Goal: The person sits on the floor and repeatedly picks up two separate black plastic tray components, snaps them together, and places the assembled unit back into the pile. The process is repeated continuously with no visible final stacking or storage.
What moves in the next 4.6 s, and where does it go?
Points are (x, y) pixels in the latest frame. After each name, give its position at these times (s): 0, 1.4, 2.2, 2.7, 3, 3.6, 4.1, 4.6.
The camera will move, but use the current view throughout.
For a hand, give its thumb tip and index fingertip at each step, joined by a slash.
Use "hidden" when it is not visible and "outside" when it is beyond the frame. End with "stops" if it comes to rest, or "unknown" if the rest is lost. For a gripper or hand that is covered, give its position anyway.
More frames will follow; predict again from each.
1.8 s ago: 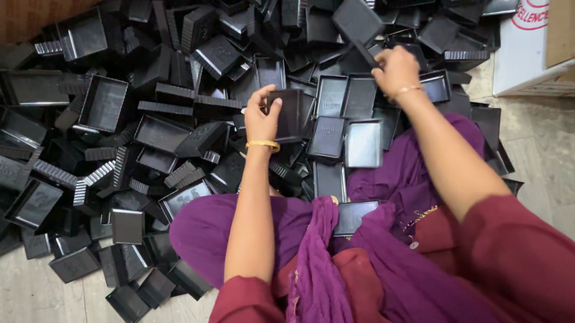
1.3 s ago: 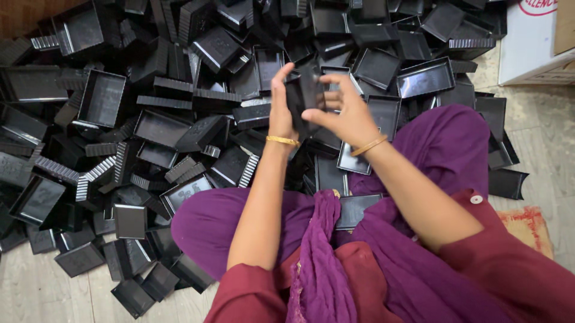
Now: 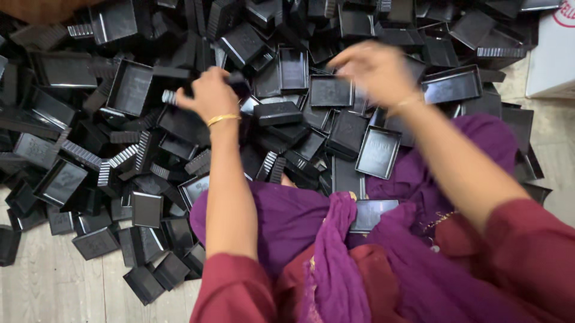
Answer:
black plastic tray: (235, 86) (311, 98) (305, 111) (331, 89) hidden hidden hidden hidden
black plastic tray: hidden (328, 94) (311, 108) (335, 88) hidden hidden hidden hidden
black plastic tray: hidden hidden hidden hidden hidden (345, 63) (281, 110) (288, 97)
left hand: (224, 85)/(224, 77) (309, 85)/(306, 67) (286, 83)/(307, 80) (294, 80)/(295, 85) (392, 118)/(401, 95) (343, 94)/(357, 85) (264, 94)/(264, 78) (273, 86)/(273, 74)
right hand: (350, 79)/(346, 68) (348, 86)/(338, 87) (315, 135)/(316, 105) (352, 107)/(373, 92) (569, 97)/outside (415, 93)/(414, 79) (453, 47)/(455, 21) (460, 78)/(478, 34)

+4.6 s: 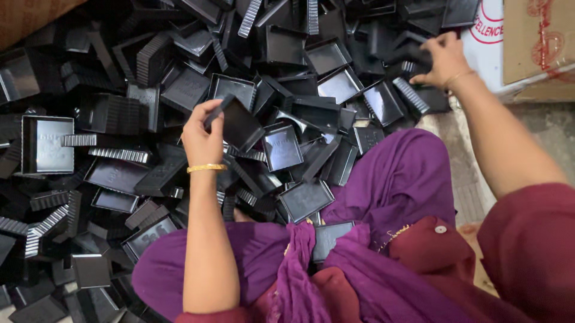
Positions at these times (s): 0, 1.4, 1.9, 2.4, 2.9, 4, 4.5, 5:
black plastic tray: hidden (230, 124) (265, 127) (257, 124) (256, 130) hidden hidden hidden
black plastic tray: hidden hidden (296, 115) (297, 106) (267, 129) hidden hidden hidden
black plastic tray: hidden hidden hidden hidden hidden (248, 111) (272, 130) (282, 153)
black plastic tray: hidden hidden hidden hidden hidden (322, 102) (298, 125) (288, 150)
left hand: (220, 114)/(218, 102) (174, 103)/(205, 87) (223, 98)/(249, 89) (212, 96)/(240, 85) (216, 98)/(245, 85) (232, 110)/(219, 84) (246, 105)/(274, 92) (263, 107)/(272, 117)
right hand: (406, 83)/(416, 40) (419, 61)/(441, 16) (306, 132)/(307, 113) (301, 133)/(308, 104) (263, 150)/(268, 114) (331, 114)/(331, 96) (296, 148)/(309, 106) (292, 150)/(283, 147)

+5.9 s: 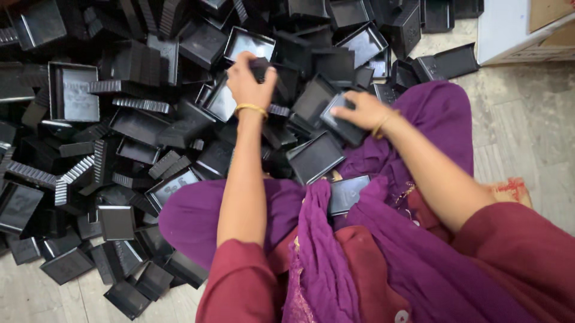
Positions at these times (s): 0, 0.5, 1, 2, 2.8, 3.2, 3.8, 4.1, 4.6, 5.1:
black plastic tray: (261, 72) (217, 75) (262, 75) hidden hidden hidden hidden hidden hidden hidden
black plastic tray: hidden (342, 31) (285, 7) hidden hidden hidden hidden hidden hidden hidden
black plastic tray: hidden hidden hidden (287, 99) (255, 80) (288, 86) (294, 88) (293, 86) (304, 69) hidden
black plastic tray: hidden hidden hidden hidden (320, 61) (307, 72) (301, 84) (298, 84) (309, 67) hidden
left hand: (269, 72)/(251, 55) (172, 59)/(196, 43) (223, 53)/(249, 41) (284, 60)/(279, 65) (221, 47)/(246, 36) (265, 55)/(294, 48) (272, 60)/(295, 49) (273, 64)/(293, 52) (272, 48)/(264, 61) (257, 85)/(250, 75)
right hand: (334, 109)/(339, 97) (328, 44)/(325, 15) (299, 38)/(310, 30) outside (330, 59)/(324, 41) (300, 97)/(321, 45) (299, 107)/(296, 78) (299, 102)/(292, 81) (343, 81)/(343, 71) (325, 48)/(324, 32)

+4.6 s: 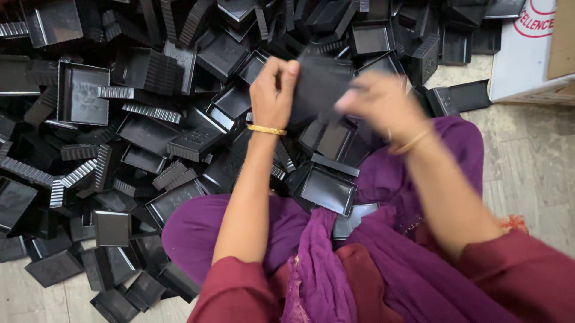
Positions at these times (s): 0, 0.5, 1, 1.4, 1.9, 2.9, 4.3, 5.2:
black plastic tray: hidden (282, 118) (298, 111) (296, 107) (297, 108) hidden hidden hidden
black plastic tray: hidden (328, 67) (318, 93) (304, 101) (301, 102) (502, 9) hidden hidden
black plastic tray: hidden hidden hidden hidden hidden hidden (270, 102) (297, 105)
left hand: (289, 65)/(279, 75) (266, 94)/(260, 84) (286, 80)/(287, 72) (256, 71)/(282, 67) (258, 67)/(277, 81) (275, 103)/(275, 94) (241, 68)/(262, 64) (278, 69)/(304, 67)
right hand: (357, 104)/(358, 94) (339, 66)/(339, 49) (312, 128)/(329, 106) (299, 138)/(310, 104) (307, 133)/(316, 114) (323, 69)/(323, 58) (444, 11)/outside (315, 111)/(325, 75)

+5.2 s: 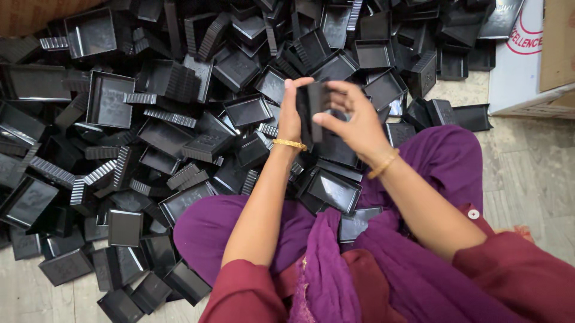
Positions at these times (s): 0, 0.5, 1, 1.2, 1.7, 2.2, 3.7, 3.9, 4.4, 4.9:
black plastic tray: (304, 117) (311, 122) (485, 16) hidden hidden hidden hidden hidden hidden hidden
black plastic tray: (317, 111) (317, 117) (490, 14) hidden hidden hidden hidden hidden hidden hidden
black plastic tray: hidden hidden hidden hidden hidden hidden hidden hidden outside (314, 99)
left hand: (286, 83)/(311, 82) (296, 86)/(294, 92) (289, 93)/(282, 82) (264, 72)/(256, 49) outside outside outside outside (289, 36)/(290, 7) (329, 107)/(326, 98)
right hand: (321, 121)/(330, 89) (321, 117)/(309, 118) (508, 27)/(503, 29) (475, 27)/(464, 29) outside outside outside outside outside (336, 92)/(311, 66)

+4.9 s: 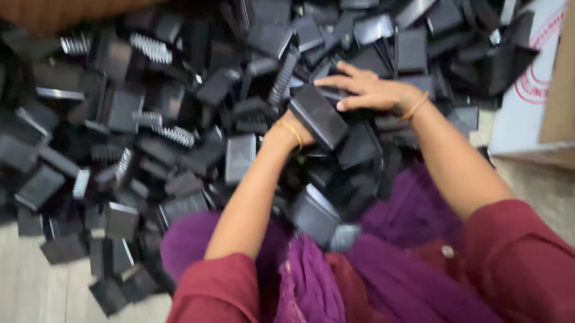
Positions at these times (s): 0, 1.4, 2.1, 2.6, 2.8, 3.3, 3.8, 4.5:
black plastic tray: hidden (334, 131) (302, 146) (264, 147) (255, 168) (278, 190) (449, 100) hidden
black plastic tray: hidden hidden (237, 128) (234, 156) (246, 170) (274, 193) (446, 102) hidden
left hand: (332, 126)/(331, 116) (203, 163)/(177, 153) (224, 152)/(205, 126) (223, 164)/(220, 136) (235, 175)/(226, 143) (255, 165)/(253, 165) (197, 155)/(180, 129) (265, 160)/(245, 133)
right hand: (340, 114)/(320, 86) (329, 152)/(343, 116) (303, 181)/(310, 137) (269, 179)/(272, 136) (264, 192)/(263, 152) (287, 192)/(278, 188) (474, 104)/(464, 99) (314, 183)/(327, 168)

